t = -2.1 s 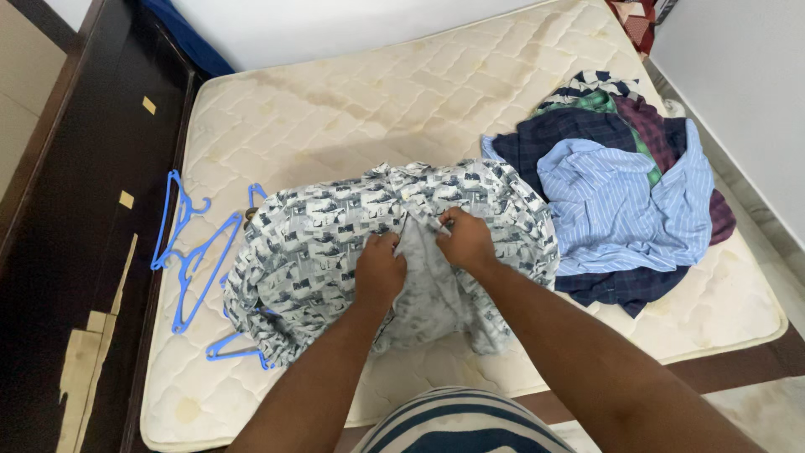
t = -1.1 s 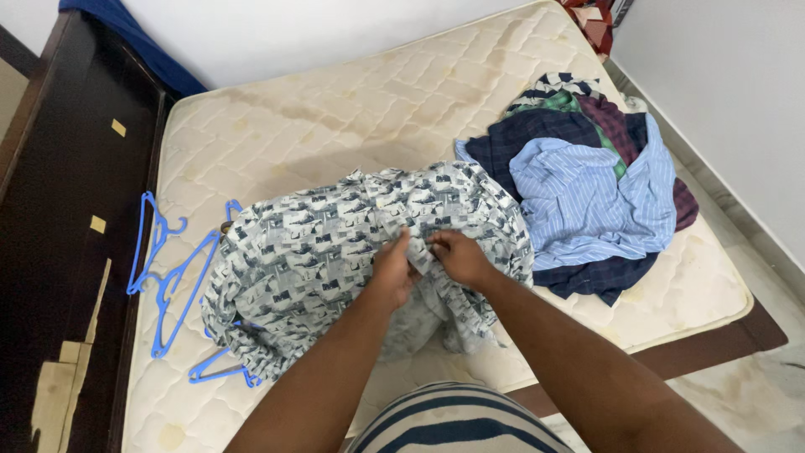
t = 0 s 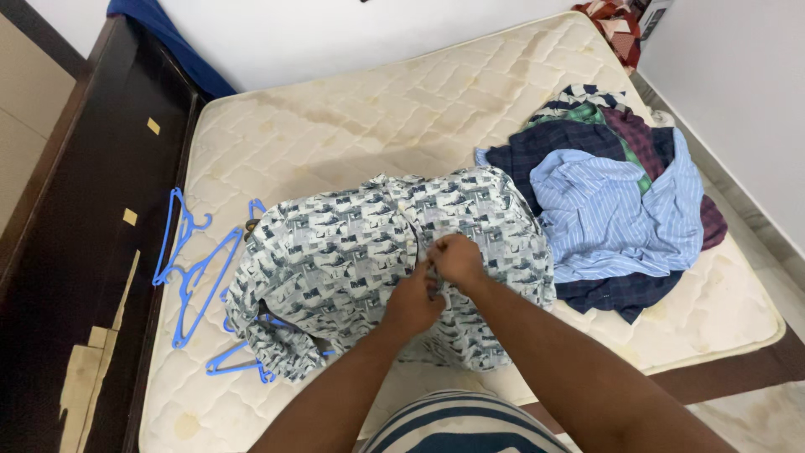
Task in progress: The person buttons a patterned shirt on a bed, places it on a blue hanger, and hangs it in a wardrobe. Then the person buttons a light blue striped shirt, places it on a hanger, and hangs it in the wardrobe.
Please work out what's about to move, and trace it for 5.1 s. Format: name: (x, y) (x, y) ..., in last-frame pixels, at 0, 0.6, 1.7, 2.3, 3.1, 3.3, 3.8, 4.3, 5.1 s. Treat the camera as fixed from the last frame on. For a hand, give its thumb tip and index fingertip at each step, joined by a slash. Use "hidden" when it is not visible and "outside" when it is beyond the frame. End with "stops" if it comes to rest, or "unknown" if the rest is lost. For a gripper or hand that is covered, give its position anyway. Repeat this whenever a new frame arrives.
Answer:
left hand: (442, 298)/(435, 265) (408, 248)/(404, 249) (405, 251)/(404, 256) (403, 248)/(405, 255) (399, 247)/(400, 255) (372, 250)/(363, 243) (270, 276)/(255, 281) (277, 245)/(260, 241) (400, 256)/(393, 252)
right hand: (430, 251)/(434, 257) (420, 248)/(422, 251) (416, 250)/(413, 258) (412, 251)/(410, 253) (418, 250)/(411, 248) (446, 244)/(449, 230) (519, 239)/(526, 253) (505, 207)/(529, 194) (403, 272)/(409, 254)

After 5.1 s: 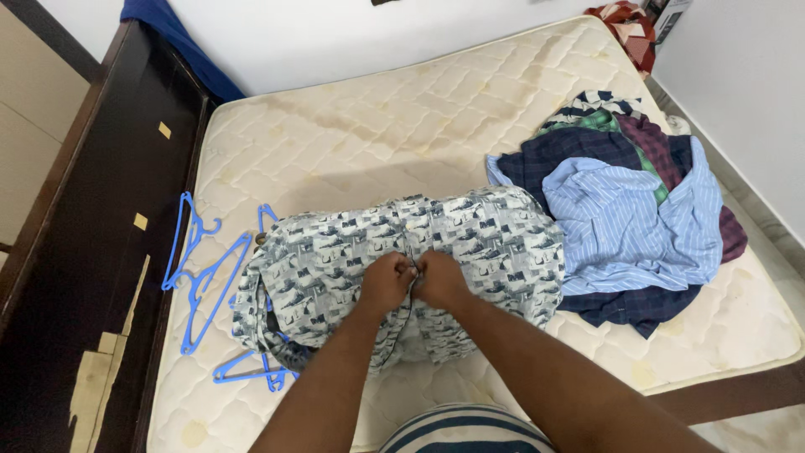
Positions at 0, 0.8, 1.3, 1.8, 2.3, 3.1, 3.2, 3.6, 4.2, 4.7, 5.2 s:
left hand: (413, 272)/(405, 267) (414, 264)/(416, 264) (409, 263)/(409, 259) (414, 266)/(403, 254) (409, 265)/(399, 252) (269, 277)/(269, 276) (263, 252)/(262, 254) (321, 265)/(281, 252) (398, 287)/(390, 277) (301, 295)/(294, 300) (358, 268)/(350, 261)
right hand: (415, 289)/(422, 270) (423, 270)/(422, 272) (426, 266)/(419, 268) (421, 275)/(419, 269) (427, 267)/(423, 261) (541, 234)/(546, 248) (543, 210)/(546, 225) (490, 240)/(509, 220) (410, 295)/(411, 299) (420, 276)/(424, 272) (431, 307)/(444, 309)

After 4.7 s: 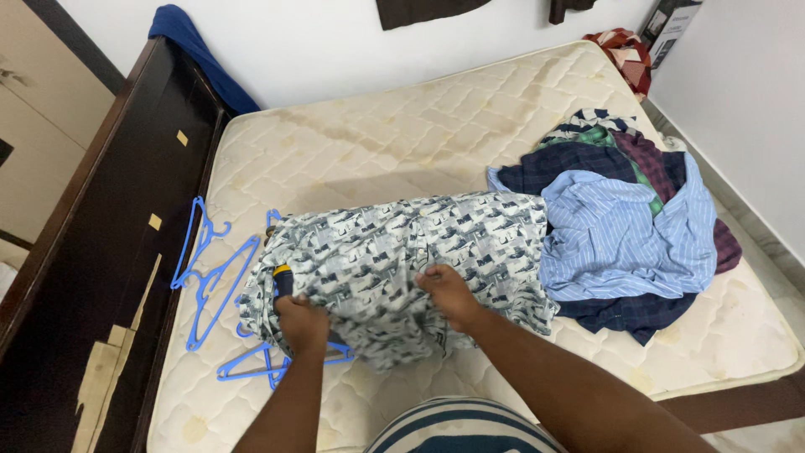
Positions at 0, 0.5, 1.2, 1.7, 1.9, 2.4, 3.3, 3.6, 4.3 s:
left hand: (304, 296)/(297, 300) (360, 269)/(352, 262) (414, 267)/(415, 264) (420, 262)/(418, 261) (427, 259)/(424, 256) (429, 263)/(432, 258) (430, 256)/(424, 250) (428, 258)/(420, 251) (427, 259)/(414, 247)
right hand: (420, 278)/(424, 275) (430, 309)/(443, 311) (428, 272)/(439, 257) (438, 252)/(440, 256) (444, 249)/(442, 254) (429, 269)/(438, 261) (440, 259)/(434, 259) (441, 259)/(433, 257) (429, 266)/(436, 260)

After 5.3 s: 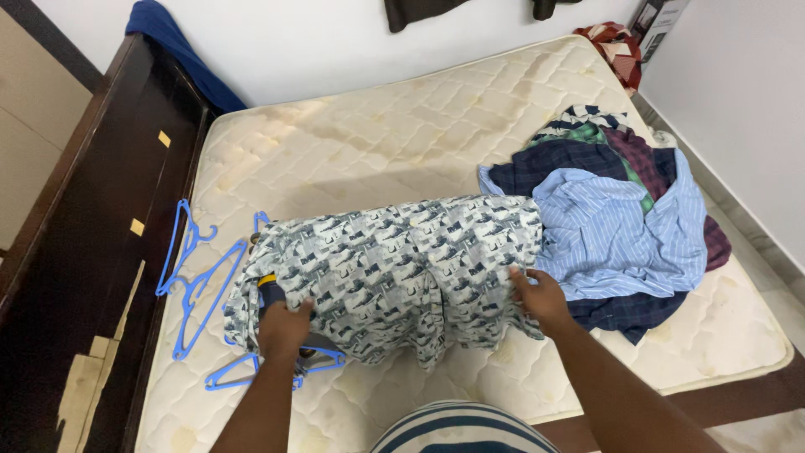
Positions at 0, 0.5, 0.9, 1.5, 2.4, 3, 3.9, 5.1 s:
left hand: (308, 300)/(282, 305) (287, 239)/(265, 238) (374, 260)/(364, 247) (411, 257)/(405, 254) (417, 257)/(416, 259) (424, 267)/(424, 269) stops
right hand: (512, 272)/(529, 274) (490, 229)/(510, 222) (436, 258)/(440, 243) (427, 263)/(430, 255) (434, 278)/(443, 261) (438, 258)/(440, 261) (445, 268)/(435, 263) (428, 267)/(431, 268)

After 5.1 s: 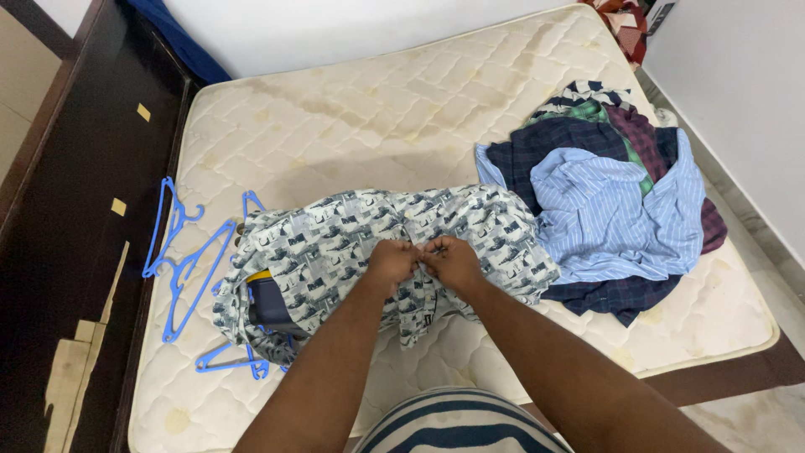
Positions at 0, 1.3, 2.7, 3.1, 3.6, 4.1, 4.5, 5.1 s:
left hand: (421, 250)/(422, 257) (419, 299)/(421, 288) (434, 282)/(440, 278) (438, 279)/(437, 271) (435, 281)/(432, 270) (431, 280)/(427, 267) (434, 276)/(428, 265) (430, 273)/(423, 262)
right hand: (422, 254)/(425, 254) (453, 271)/(457, 267) (447, 281)/(449, 279) (448, 285)/(444, 282) (449, 285)/(444, 283) (443, 286)/(440, 282) (435, 289)/(438, 282) (435, 286)/(438, 277)

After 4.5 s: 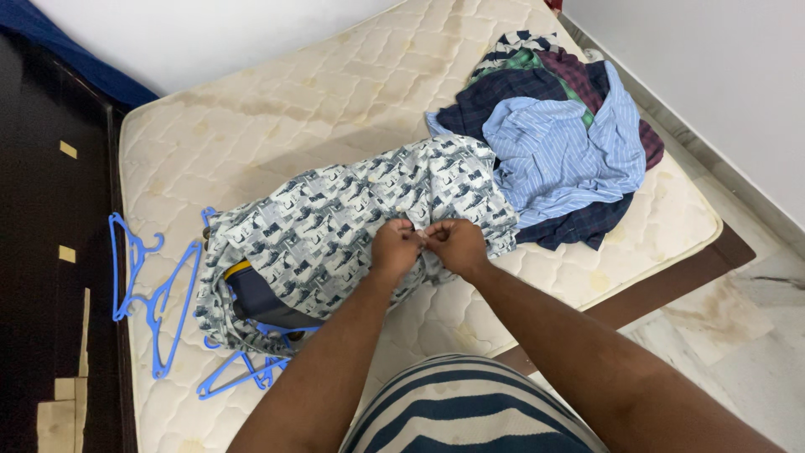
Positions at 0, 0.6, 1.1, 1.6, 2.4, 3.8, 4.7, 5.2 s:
grey and white patterned shirt: (367, 223) (364, 223) (370, 220) (374, 229) (379, 247) (403, 286) (368, 432) outside
blue plastic hanger: hidden hidden hidden hidden (366, 150) (362, 196) (203, 429) outside
left hand: (422, 232)/(414, 224) (417, 231)/(408, 223) (420, 232)/(409, 222) (444, 287)/(454, 281) (406, 247)/(404, 244) (338, 243)/(319, 227) outside outside
right hand: (426, 242)/(428, 235) (425, 240)/(426, 231) (430, 224)/(429, 233) (436, 248)/(434, 229) (439, 290)/(441, 283) (432, 200)/(424, 185) (344, 299)/(336, 297) outside

